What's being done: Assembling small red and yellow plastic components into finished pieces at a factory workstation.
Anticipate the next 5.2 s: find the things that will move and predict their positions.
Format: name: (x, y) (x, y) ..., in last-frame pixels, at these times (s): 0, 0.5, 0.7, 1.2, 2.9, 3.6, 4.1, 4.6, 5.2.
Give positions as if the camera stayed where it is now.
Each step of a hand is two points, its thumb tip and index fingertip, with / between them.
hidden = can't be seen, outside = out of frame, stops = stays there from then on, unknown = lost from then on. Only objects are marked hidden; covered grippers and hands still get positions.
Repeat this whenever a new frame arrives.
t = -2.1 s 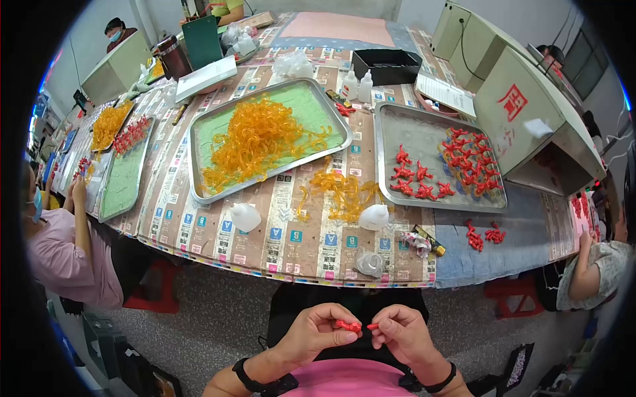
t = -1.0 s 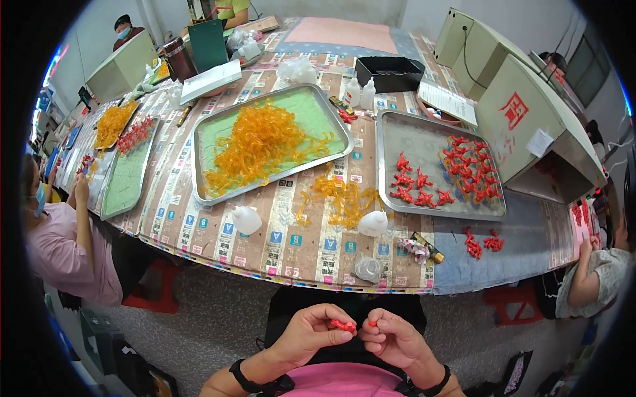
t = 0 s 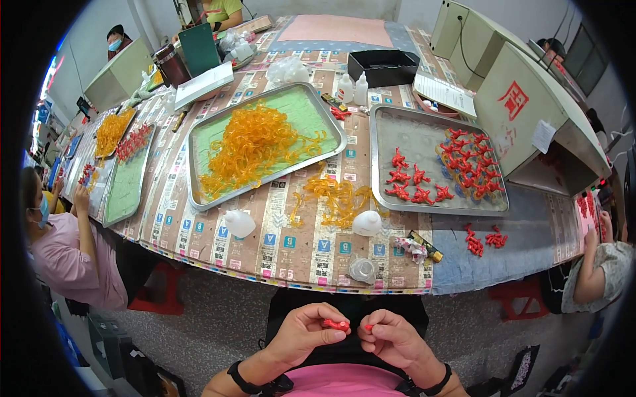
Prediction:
red plastic figure body: (337, 326) (334, 325) (337, 325) (341, 325) (340, 334) (341, 342) stops
small red plastic limb: (368, 328) (371, 326) (370, 324) (363, 322) (355, 335) (355, 342) stops
left hand: (342, 335)/(340, 323) (338, 335)/(338, 322) (341, 335)/(341, 322) (344, 335)/(342, 322) (343, 342)/(346, 329) (341, 349)/(346, 336) (342, 352)/(346, 340) stops
right hand: (378, 327)/(373, 322) (381, 322)/(370, 317) (379, 319)/(367, 316) (371, 321)/(363, 314) (360, 340)/(359, 329) (362, 346)/(362, 338) (366, 349)/(362, 344) (367, 354)/(362, 348) (367, 361)/(362, 351)

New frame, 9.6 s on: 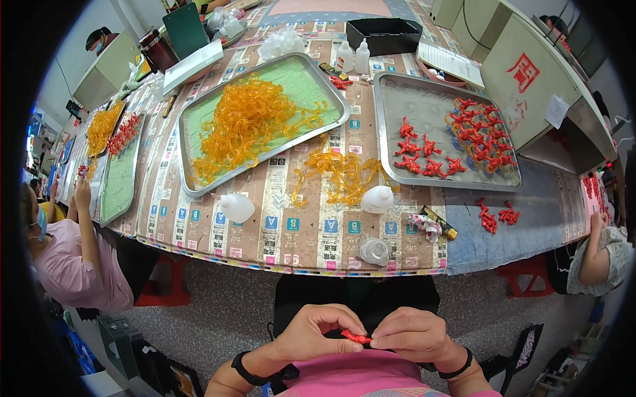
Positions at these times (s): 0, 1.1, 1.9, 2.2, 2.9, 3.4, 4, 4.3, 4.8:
red plastic figure body: hidden (353, 340) (366, 324) (367, 323) (367, 318) (366, 318) (369, 323) (367, 323) (365, 316)
small red plastic limb: (369, 340) (366, 338) (379, 327) stops
right hand: (383, 344)/(377, 341) (382, 346)/(378, 336) (383, 335)/(383, 314) (386, 326)/(385, 313) (385, 326)/(384, 316) (377, 329)/(382, 316) (382, 323)/(383, 308) (383, 325)/(383, 309) (380, 330)/(384, 314)

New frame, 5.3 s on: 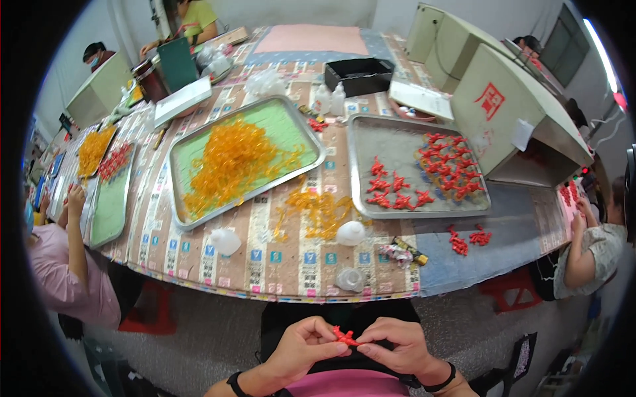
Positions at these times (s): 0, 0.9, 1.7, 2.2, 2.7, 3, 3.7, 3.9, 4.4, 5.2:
red plastic figure body: (345, 338) (410, 188) (424, 197) stops
red plastic figure body: hidden hidden hidden hidden hidden hidden (384, 331) (382, 334) (370, 333) hidden
left hand: (340, 347)/(331, 339) (319, 338)/(317, 331) (331, 332)/(330, 324) (319, 302)/(323, 307) (322, 303)/(324, 308) (330, 300)/(332, 306) (379, 344)/(382, 322) (375, 345)/(379, 326) (369, 341)/(376, 323) (366, 343)/(372, 327)
right hand: (362, 349)/(361, 340) (421, 196)/(423, 191) (498, 248)/(500, 243) (515, 180)/(515, 170) (503, 155)/(505, 153) (511, 173)/(512, 171) (383, 337)/(386, 325) (384, 340)/(384, 330) (443, 289)/(446, 283) (475, 261)/(479, 250)

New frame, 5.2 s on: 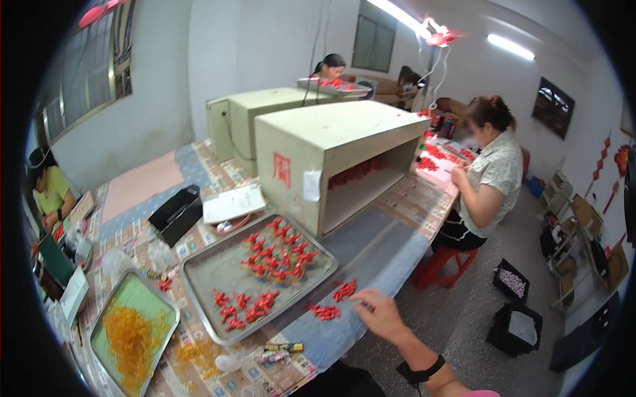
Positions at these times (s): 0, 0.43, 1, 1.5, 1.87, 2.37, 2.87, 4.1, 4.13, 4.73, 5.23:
small red plastic limb: hidden hidden (360, 284) outside outside outside outside outside outside outside outside
right hand: (358, 308)/(355, 299) (370, 290)/(365, 283) (365, 284)/(361, 279) outside/(321, 396) outside outside outside outside outside outside outside

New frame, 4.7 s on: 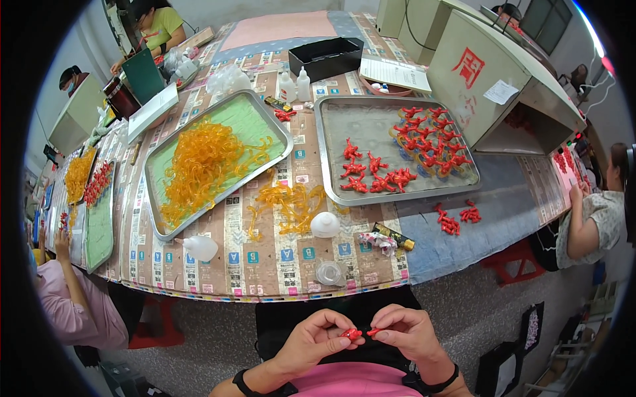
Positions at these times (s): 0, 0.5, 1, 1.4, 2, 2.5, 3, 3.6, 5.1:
small red plastic limb: (374, 332) (363, 333) (362, 335) (361, 337) (361, 336) (361, 337) (358, 339) (358, 339) hidden
right hand: (377, 337)/(376, 327) (369, 336)/(368, 326) (362, 343)/(366, 331) (360, 344)/(363, 334) (364, 343)/(364, 333) (363, 344)/(363, 333) (359, 347)/(362, 337) (361, 348)/(364, 340) (356, 351)/(356, 342)

